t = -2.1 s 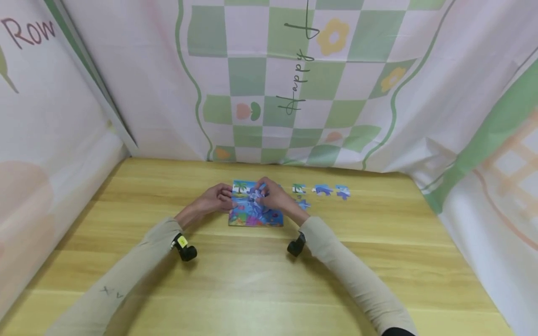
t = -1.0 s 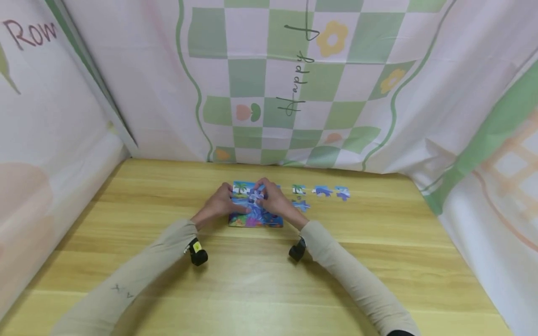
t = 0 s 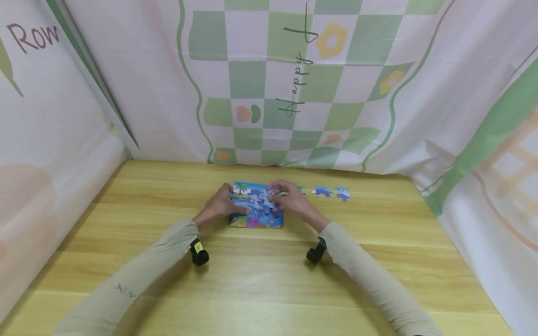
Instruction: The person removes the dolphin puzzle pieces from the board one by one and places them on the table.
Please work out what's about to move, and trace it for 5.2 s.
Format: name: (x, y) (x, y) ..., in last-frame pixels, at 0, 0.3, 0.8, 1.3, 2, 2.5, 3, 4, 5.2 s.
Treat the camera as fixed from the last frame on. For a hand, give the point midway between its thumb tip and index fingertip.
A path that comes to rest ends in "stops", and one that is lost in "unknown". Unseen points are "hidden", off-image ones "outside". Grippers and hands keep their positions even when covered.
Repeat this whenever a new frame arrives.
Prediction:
dolphin face center puzzle piece: (266, 199) (277, 199) (303, 201) (324, 207) (325, 209) (325, 209) (325, 209) hidden (325, 208)
right hand: (278, 194) (291, 194) (318, 197) (338, 202) (339, 205) (338, 205) (339, 204) (311, 200) (279, 207)

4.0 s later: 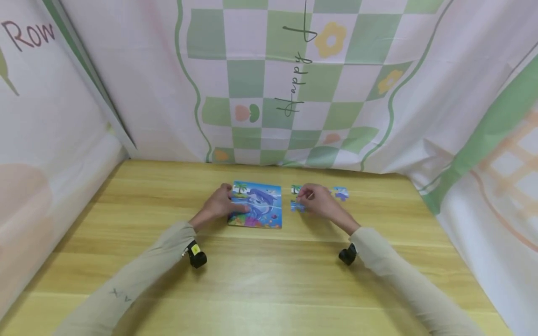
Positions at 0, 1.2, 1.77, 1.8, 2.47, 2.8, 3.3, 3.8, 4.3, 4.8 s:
right hand: (310, 199) (278, 207) (279, 207) (279, 206) (281, 208) (281, 207) (281, 203) (282, 206) (278, 211) (278, 213)

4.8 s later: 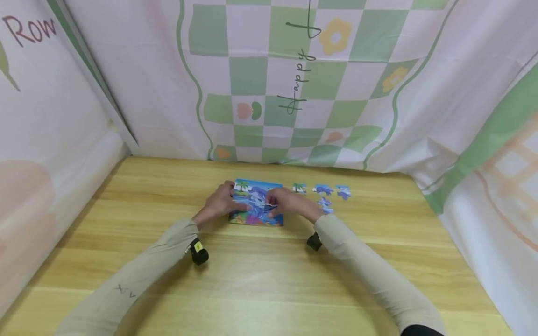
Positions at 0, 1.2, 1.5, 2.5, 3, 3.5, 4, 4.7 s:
light blue dolphin tail edge puzzle piece: (268, 203) (274, 202) (297, 202) (343, 200) (345, 207) stops
right hand: (279, 212) (289, 212) (306, 206) (355, 198) (361, 205) (364, 208) (361, 203) (305, 208)

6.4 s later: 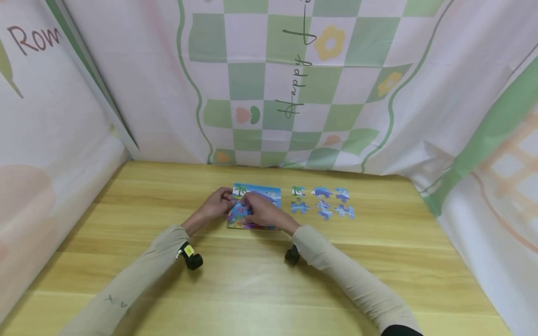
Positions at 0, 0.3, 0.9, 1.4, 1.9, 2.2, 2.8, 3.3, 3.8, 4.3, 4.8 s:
corner puzzle piece with green and yellow coral: (236, 219) (236, 218) (239, 214) (238, 212) (238, 209) (238, 208) (263, 213) (289, 217) (302, 224) stops
right hand: (251, 214) (251, 215) (251, 213) (252, 212) (252, 212) (250, 209) (274, 206) (303, 212) (317, 218) (317, 219) (314, 222)

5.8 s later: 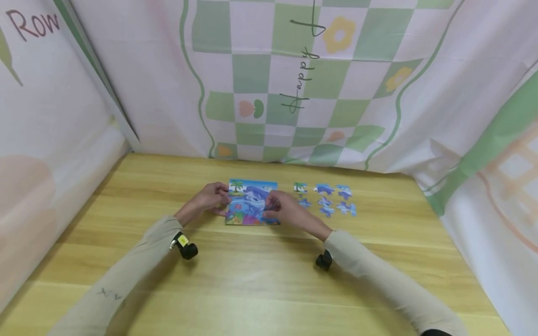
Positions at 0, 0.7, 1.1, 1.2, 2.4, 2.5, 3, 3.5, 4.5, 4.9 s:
edge puzzle piece with pink and purple coral: (251, 219) (250, 219) (251, 219) (251, 218) (279, 197) (286, 198) (316, 213) (328, 227) stops
right hand: (276, 212) (264, 218) (266, 218) (266, 218) (296, 196) (303, 198) (335, 209) (349, 225) (331, 216) (297, 212)

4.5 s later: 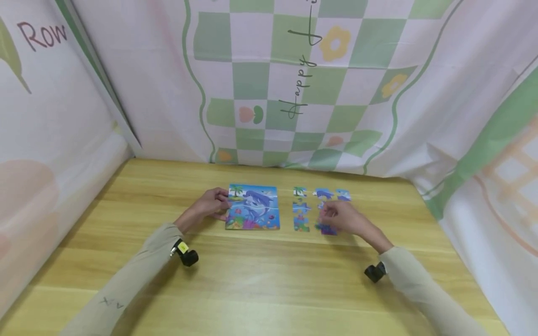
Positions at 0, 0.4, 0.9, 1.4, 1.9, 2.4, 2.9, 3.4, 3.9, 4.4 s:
blue corner puzzle piece with red fish: (271, 222) (271, 222) (271, 222) (269, 223) (269, 221) (267, 222) (284, 225) (331, 223) (351, 231) (351, 232)
right hand: (330, 220) (296, 215) (277, 212) (274, 219) (274, 219) (278, 219) (293, 213) (340, 212) (361, 222) (363, 224)

